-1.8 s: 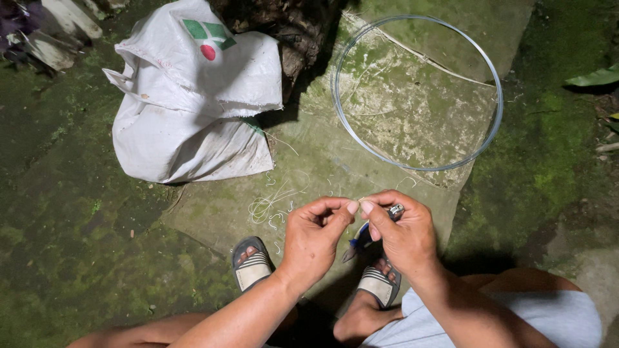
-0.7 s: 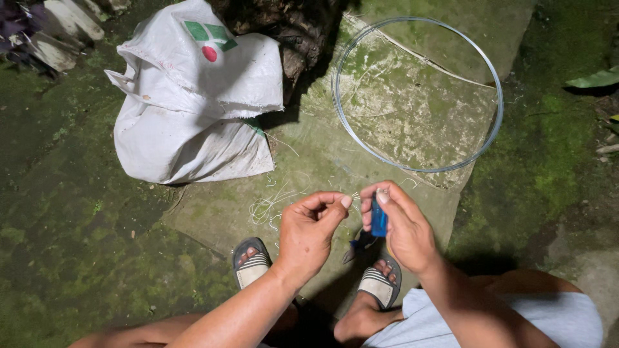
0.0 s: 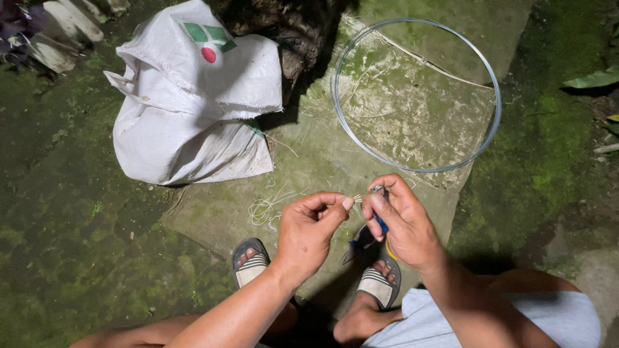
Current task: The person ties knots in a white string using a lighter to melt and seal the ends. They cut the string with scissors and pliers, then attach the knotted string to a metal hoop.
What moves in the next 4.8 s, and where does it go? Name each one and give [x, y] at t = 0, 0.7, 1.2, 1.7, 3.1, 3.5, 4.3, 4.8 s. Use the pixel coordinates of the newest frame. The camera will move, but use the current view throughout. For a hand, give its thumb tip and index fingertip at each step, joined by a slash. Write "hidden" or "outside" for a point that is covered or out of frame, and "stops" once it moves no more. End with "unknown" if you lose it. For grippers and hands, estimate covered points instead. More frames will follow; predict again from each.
blue lighter: [380, 211] [379, 219] [378, 221] [378, 221] [391, 164] [380, 192] [375, 193] [371, 194]
short white string: [357, 199] [363, 205] [365, 207] [366, 209] [343, 189] [335, 177] [323, 202] [346, 199]
left hand: [348, 205]/[350, 205] [355, 211]/[358, 211] [356, 213]/[360, 213] [357, 214]/[361, 214] [339, 189]/[343, 192] [328, 181]/[334, 181] [302, 158]/[306, 160] [316, 155]/[319, 156]
right hand: [379, 195]/[369, 196] [385, 199]/[368, 216] [382, 199]/[363, 218] [384, 198]/[364, 216] [386, 168]/[385, 164] [379, 196]/[380, 186] [342, 209]/[333, 212] [375, 205]/[365, 212]

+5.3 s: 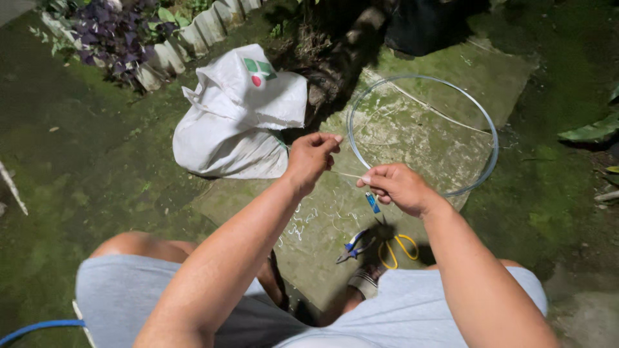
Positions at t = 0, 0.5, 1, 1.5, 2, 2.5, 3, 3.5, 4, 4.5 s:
short white string: [347, 175] [362, 196] [361, 198] [325, 183] [304, 179] [300, 172] [303, 170] [315, 167] [302, 174] [305, 178]
left hand: [340, 139]/[340, 143] [348, 159]/[343, 156] [357, 196]/[361, 194] [316, 179]/[317, 184] [293, 182]/[297, 186] [284, 174]/[293, 182] [283, 175]/[288, 183] [280, 171]/[282, 174] [296, 172]/[307, 173] [296, 174]/[305, 172]
right hand: [367, 180]/[361, 188] [369, 196]/[364, 203] [365, 197]/[361, 204] [334, 186]/[329, 187] [310, 181]/[313, 188] [317, 170]/[317, 177] [323, 166]/[324, 173] [328, 167]/[326, 173] [312, 181]/[312, 188] [313, 180]/[313, 186]

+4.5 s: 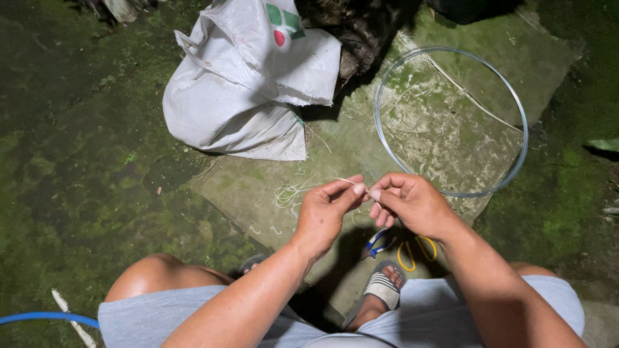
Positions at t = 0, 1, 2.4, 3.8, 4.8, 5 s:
short white string: [366, 189] [364, 187] [464, 162] [387, 199] [396, 195] [397, 195]
short white string: hidden [375, 201] [264, 167] [245, 196] stops
left hand: [358, 187]/[363, 180] [363, 196]/[363, 180] [263, 168]/[263, 169] [373, 206]/[383, 210] [376, 214]/[383, 214] [376, 214]/[382, 214]
right hand: [375, 193]/[371, 199] [381, 191]/[376, 194] [465, 149]/[465, 149] [405, 178]/[399, 181] [417, 168]/[411, 166] [416, 171]/[409, 169]

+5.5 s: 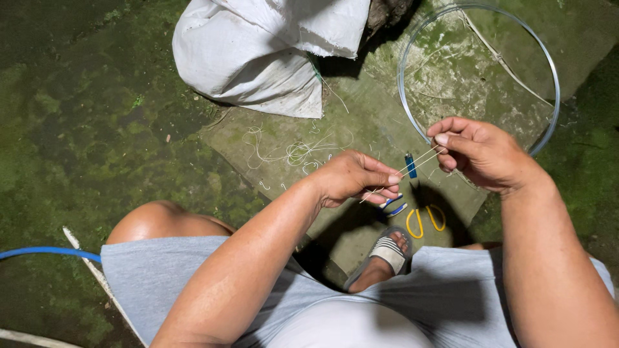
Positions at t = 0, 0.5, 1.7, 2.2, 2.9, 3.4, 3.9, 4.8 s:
short white string: [418, 161] [418, 158] [410, 166] [413, 174] [419, 177] [418, 181] [410, 186] [426, 174]
left hand: [393, 179]/[398, 180] [391, 177]/[398, 179] [380, 178]/[384, 179] [380, 176]/[384, 177] [384, 178]/[387, 181] [383, 183]/[387, 184] [380, 193]/[384, 175] [422, 182]/[425, 168]
right hand: [441, 139]/[431, 136] [445, 131]/[441, 128] [433, 151]/[430, 140] [448, 169]/[436, 162] [456, 172]/[443, 163] [455, 179]/[440, 170] [445, 184]/[437, 176] [435, 172]/[455, 164]

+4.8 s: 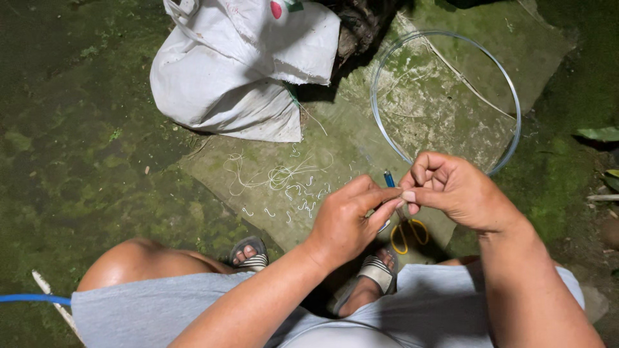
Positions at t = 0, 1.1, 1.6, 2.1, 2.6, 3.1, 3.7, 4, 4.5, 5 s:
short white string: [401, 197] [394, 195] [394, 195] [395, 182] [382, 177] [375, 195] [383, 189] [380, 190] [385, 181] [385, 190]
left hand: [397, 206]/[399, 193] [389, 200]/[392, 200] [388, 198]/[390, 199] [383, 192]/[386, 192] [371, 186]/[392, 176] [369, 197]/[380, 201] [381, 195]/[382, 198] [379, 195]/[379, 189] [373, 203]/[386, 181] [378, 190]/[382, 191]
right hand: [410, 194]/[427, 186] [406, 202]/[402, 188] [405, 198]/[403, 189] [412, 180]/[414, 174] [396, 198]/[388, 181] [388, 208]/[378, 196] [389, 187]/[386, 188] [389, 183]/[385, 184] [391, 178]/[387, 182] [395, 186]/[393, 180]

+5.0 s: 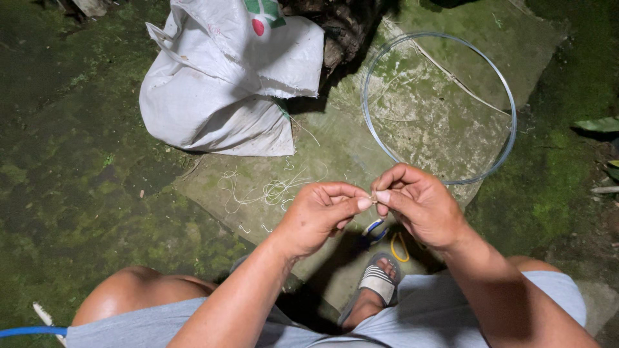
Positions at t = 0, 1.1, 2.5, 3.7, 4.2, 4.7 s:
short white string: [373, 201] [372, 185] [375, 182] [350, 153] [329, 130] [334, 134]
left hand: [365, 203]/[370, 203] [366, 197]/[376, 185] [364, 202]/[363, 173] [343, 163]/[348, 165] [324, 140]/[330, 142] [328, 142]/[334, 145]
right hand: [383, 196]/[381, 190] [385, 189]/[385, 178] [386, 187]/[386, 177] [337, 185]/[340, 182] [329, 173]/[305, 185] [331, 166]/[328, 162]

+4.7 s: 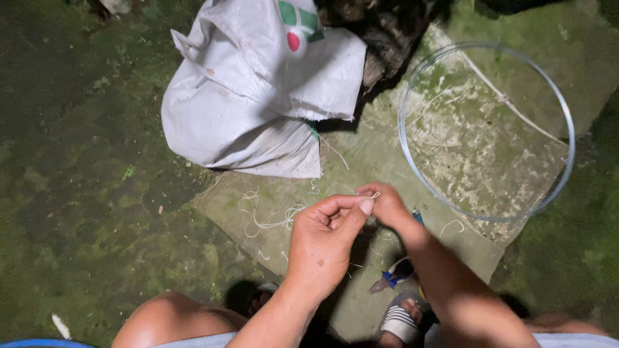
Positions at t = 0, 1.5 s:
short white string: [374, 196] [399, 241]
left hand: [368, 207]/[372, 207] [400, 260]/[401, 251]
right hand: [359, 197]/[354, 191] [436, 231]/[428, 226]

